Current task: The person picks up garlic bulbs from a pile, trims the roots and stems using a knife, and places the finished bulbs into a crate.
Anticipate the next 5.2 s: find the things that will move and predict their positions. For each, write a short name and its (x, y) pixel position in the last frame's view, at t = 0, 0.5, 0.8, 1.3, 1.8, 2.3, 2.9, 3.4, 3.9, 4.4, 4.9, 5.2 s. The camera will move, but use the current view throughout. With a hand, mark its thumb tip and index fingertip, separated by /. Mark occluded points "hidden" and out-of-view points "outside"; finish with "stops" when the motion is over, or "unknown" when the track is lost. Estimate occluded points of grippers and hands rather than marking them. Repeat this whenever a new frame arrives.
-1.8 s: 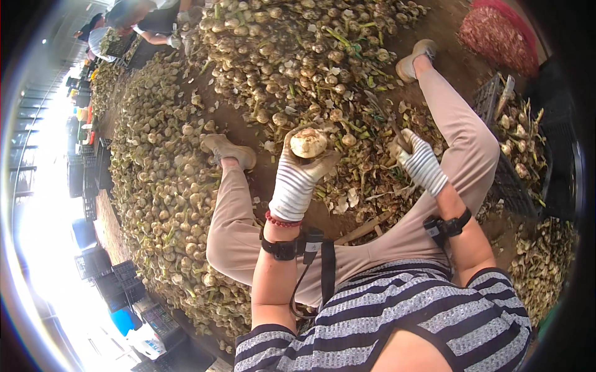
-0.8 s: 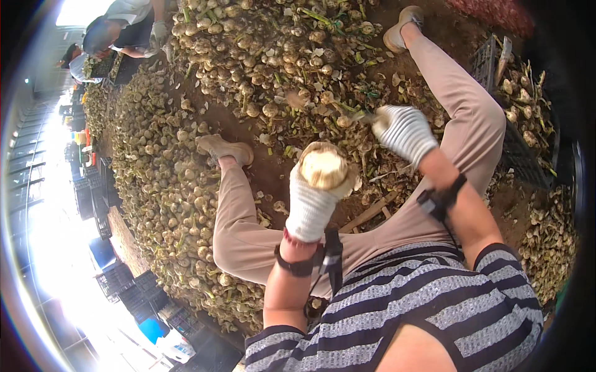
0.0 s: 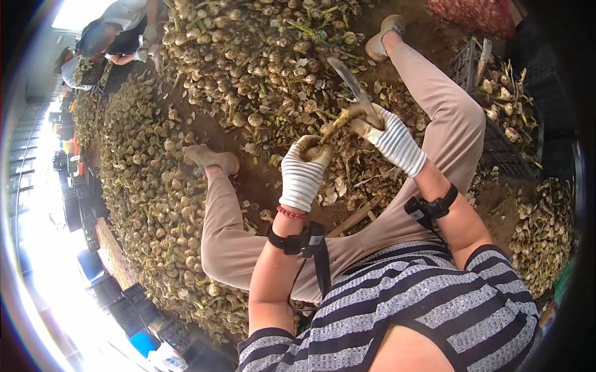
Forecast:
knife: (357, 93) (361, 116) (358, 125) (361, 112) (358, 122) (333, 157) (322, 162) (341, 109) (338, 105) (332, 144) (358, 113) (352, 113)
garlic bulb: (313, 152) (138, 227) hidden hidden hidden hidden hidden hidden hidden hidden hidden hidden
garlic bulb: hidden hidden (285, 105) (276, 121) (310, 142) (325, 147) (313, 153) (308, 155) (305, 158) (291, 156) hidden hidden
garlic bulb: (309, 106) (309, 106) (309, 106) (309, 106) (309, 106) (309, 106) (309, 106) (309, 106) (309, 106) (309, 106) (309, 106) (294, 111)
left hand: (333, 150)/(326, 142) (160, 190)/(148, 192) (284, 116)/(274, 107) (291, 128)/(285, 113) (336, 147)/(316, 127) (347, 166)/(344, 166) (342, 171)/(339, 165) (336, 158)/(318, 136) (318, 149)/(311, 141) (301, 153)/(292, 142) (294, 115)/(288, 118) (301, 109)/(286, 107)
right hand: (355, 128)/(357, 127) (363, 134)/(371, 137) (356, 145)/(365, 148) (358, 135)/(365, 137) (367, 138)/(378, 136) (368, 154)/(369, 144) (362, 154)/(362, 144) (345, 141)/(345, 143) (336, 143)/(331, 142) (334, 156)/(343, 156) (351, 138)/(358, 147) (349, 134)/(355, 143)

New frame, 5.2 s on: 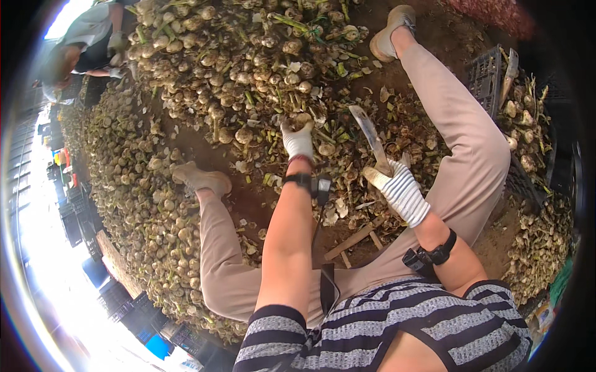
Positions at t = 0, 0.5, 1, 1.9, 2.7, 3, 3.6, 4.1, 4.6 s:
knife: (372, 139) (353, 192) (331, 228) (368, 146) (365, 145) (381, 145) (385, 183) (333, 239) (384, 162)
garlic bulb: (302, 121) (312, 201) (324, 210) (322, 215) hidden hidden hidden hidden hidden
garlic bulb: (326, 149) (326, 149) (326, 149) (326, 149) (326, 149) (324, 165) (315, 220) (324, 221) (321, 241)
left hand: (310, 118)/(293, 114) (337, 210)/(325, 187) (349, 229)/(343, 221) (341, 213)/(329, 195) (275, 183)/(267, 171) (335, 144)/(329, 130) (349, 237)/(323, 204) (352, 244)/(346, 234) (355, 251)/(343, 231)
right hand: (366, 167)/(372, 175) (375, 205)/(385, 197) (372, 217)/(378, 212) (363, 200)/(358, 180) (368, 175)/(375, 170) (379, 172)/(384, 172) (381, 197)/(392, 192) (368, 232)/(373, 224) (386, 175)/(390, 175)

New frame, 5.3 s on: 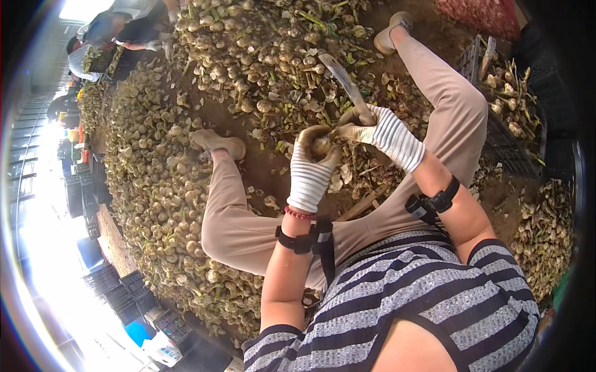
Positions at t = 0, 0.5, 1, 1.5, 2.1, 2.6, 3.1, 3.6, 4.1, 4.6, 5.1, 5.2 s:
knife: (349, 88) (356, 124) (355, 129) (364, 120) (331, 153) (330, 158) (333, 154) (361, 117) (335, 106) (345, 104) (349, 123) (350, 128)
garlic bulb: (319, 147) (246, 144) hidden hidden hidden hidden hidden hidden hidden hidden hidden hidden
garlic bulb: (264, 106) (264, 106) (259, 110) (288, 103) (324, 144) (324, 146) (325, 151) (310, 148) (299, 137) (315, 143) hidden hidden
left hand: (336, 145)/(321, 128) (255, 144)/(244, 139) (269, 111)/(252, 112) (280, 96)/(277, 95) (356, 161)/(346, 152) (350, 166)/(347, 155) (354, 173)/(351, 152) (332, 157)/(314, 132) (283, 137)/(301, 123) (331, 136)/(325, 131) (194, 169)/(173, 167) (235, 135)/(225, 129)
right hand: (342, 134)/(341, 125) (358, 129)/(366, 130) (356, 142)/(369, 139) (361, 132)/(368, 130) (361, 147)/(366, 139) (363, 153)/(366, 142) (362, 146)/(364, 143) (362, 123)/(362, 121) (337, 141)/(332, 127) (353, 132)/(357, 129) (360, 133)/(367, 129) (351, 139)/(357, 137)

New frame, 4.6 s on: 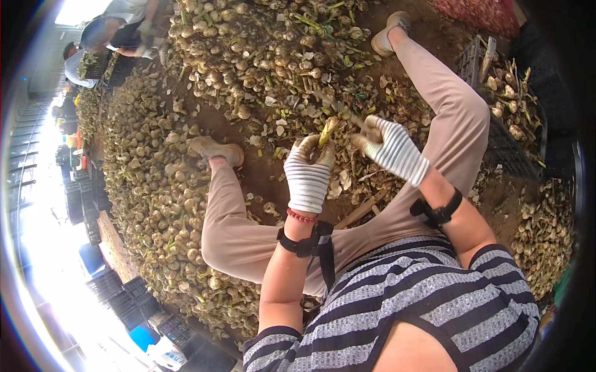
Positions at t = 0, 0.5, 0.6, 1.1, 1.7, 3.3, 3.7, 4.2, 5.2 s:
knife: (345, 113) (349, 129) (350, 134) (352, 135) (350, 125) (334, 124) (348, 116) (372, 108) (375, 101)
garlic bulb: (243, 112) (243, 112) (243, 112) (251, 111) (315, 132) (296, 134) (104, 212) hidden hidden
left hand: (331, 144)/(324, 140) (193, 179)/(171, 178) (234, 143)/(223, 137) (267, 118)/(246, 111) (347, 142)/(328, 121) (290, 126)/(292, 121) (203, 118)/(201, 111) (302, 55)/(284, 50) (322, 111)/(321, 88)
right hand: (353, 141)/(358, 138) (360, 140)/(367, 134) (351, 146)/(358, 143) (357, 147)/(368, 145) (371, 132)/(376, 129) (335, 131)/(338, 132) (354, 134)/(361, 131) (367, 122)/(371, 130) (370, 120)/(373, 127)

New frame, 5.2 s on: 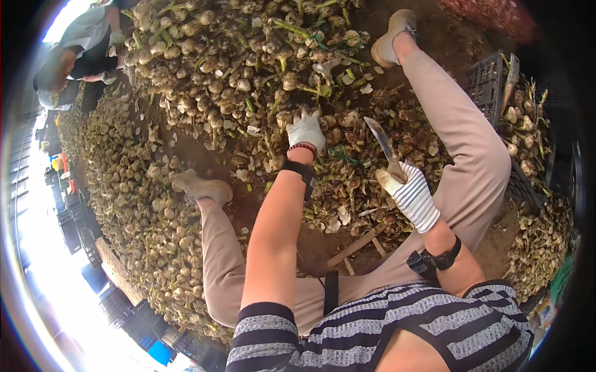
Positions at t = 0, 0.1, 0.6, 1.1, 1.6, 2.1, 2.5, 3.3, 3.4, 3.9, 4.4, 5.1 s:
knife: (385, 148) (388, 149) (396, 148) (416, 155) (337, 247) (337, 238) (363, 174) (349, 195) (366, 173) (379, 162) (379, 159) (333, 250)
garlic bulb: hidden (301, 117) (299, 161) (311, 212) (332, 241) (328, 240) (321, 253) (296, 233) (189, 272) hidden hidden hidden
garlic bulb: hidden hidden hidden (293, 141) (293, 141) (293, 141) (293, 141) (293, 141) (293, 141) (287, 119) (272, 165) (328, 243)
left hand: (317, 138)/(315, 109) (315, 142)/(314, 120) (317, 171)/(297, 149) (340, 223)/(323, 196) (359, 258)/(354, 247) (351, 254)/(349, 247) (347, 259)/(332, 229) (306, 228)/(289, 220) (218, 261)/(191, 255) (292, 119)/(280, 130) (283, 170)/(263, 142) (352, 248)/(345, 236)
right hand: (378, 174)/(380, 180) (382, 175)/(384, 181) (387, 176)/(394, 185) (405, 183)/(404, 186) (370, 239)/(372, 226) (370, 223)/(373, 216) (362, 202)/(364, 195) (356, 209)/(362, 203) (370, 192)/(374, 187) (376, 188)/(381, 189) (376, 191)/(380, 194) (366, 245)/(372, 236)

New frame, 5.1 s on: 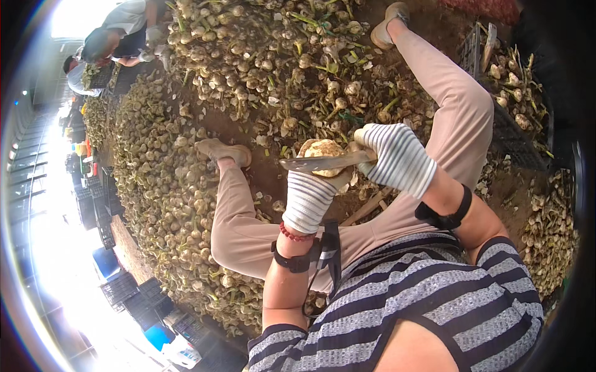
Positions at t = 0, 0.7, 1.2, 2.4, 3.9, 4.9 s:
knife: (328, 162) (374, 119) (359, 89) (379, 115) (354, 113) (352, 130)
garlic bulb: (304, 61) (304, 61) (304, 61) (300, 60) (321, 161) (324, 138)
left hand: (347, 170)/(341, 160) (350, 167)/(322, 139) (347, 151)/(337, 135) (310, 64)/(290, 65) (348, 164)/(338, 158) (340, 134)/(331, 124)
right hand: (358, 158)/(362, 149) (372, 124)/(376, 125) (357, 129)/(352, 120) (380, 130)/(386, 135) (376, 126)/(378, 125) (355, 134)/(363, 132)

